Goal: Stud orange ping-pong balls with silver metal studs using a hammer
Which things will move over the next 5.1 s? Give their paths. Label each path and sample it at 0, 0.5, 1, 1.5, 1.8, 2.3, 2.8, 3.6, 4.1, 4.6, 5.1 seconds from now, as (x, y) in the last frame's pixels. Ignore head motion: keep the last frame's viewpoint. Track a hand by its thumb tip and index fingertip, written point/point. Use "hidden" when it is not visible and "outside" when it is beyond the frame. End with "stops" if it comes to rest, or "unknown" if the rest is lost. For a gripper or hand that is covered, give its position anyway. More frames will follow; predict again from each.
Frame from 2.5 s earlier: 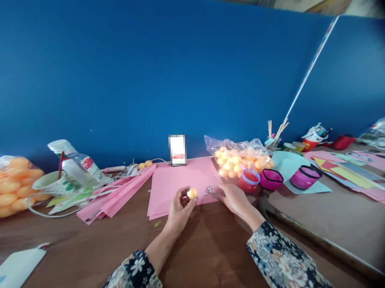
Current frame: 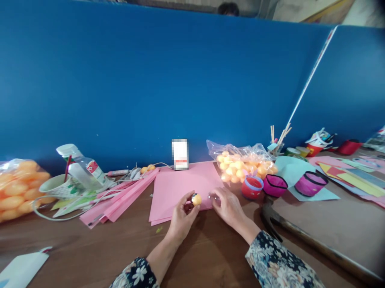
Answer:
silver metal stud: (210, 197) (210, 197) (203, 199) (202, 198) (203, 198) (202, 199) (200, 200) (199, 202) stops
right hand: (215, 198)/(211, 197) (214, 198)/(210, 198) (205, 201)/(205, 201) (206, 201)/(203, 199) (206, 200)/(205, 200) (205, 199)/(204, 201) (203, 200)/(203, 203) (202, 202)/(201, 205) stops

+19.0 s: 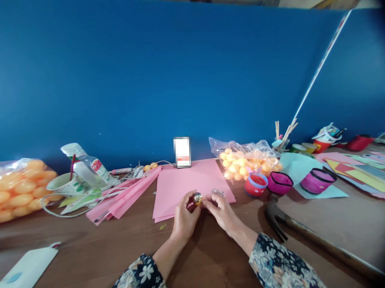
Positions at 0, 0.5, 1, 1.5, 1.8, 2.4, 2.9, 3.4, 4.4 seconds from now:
right hand: (203, 200)/(201, 203) (203, 201)/(201, 203) (203, 202)/(200, 204) (204, 202)/(201, 205) (203, 202)/(202, 205) (203, 203)/(203, 207) (203, 200)/(204, 202) (203, 201)/(205, 201) (202, 205)/(201, 195)

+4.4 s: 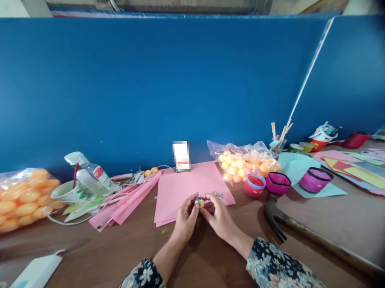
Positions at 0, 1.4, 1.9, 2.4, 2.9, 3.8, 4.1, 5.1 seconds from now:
right hand: (202, 207)/(201, 198) (205, 201)/(202, 196) stops

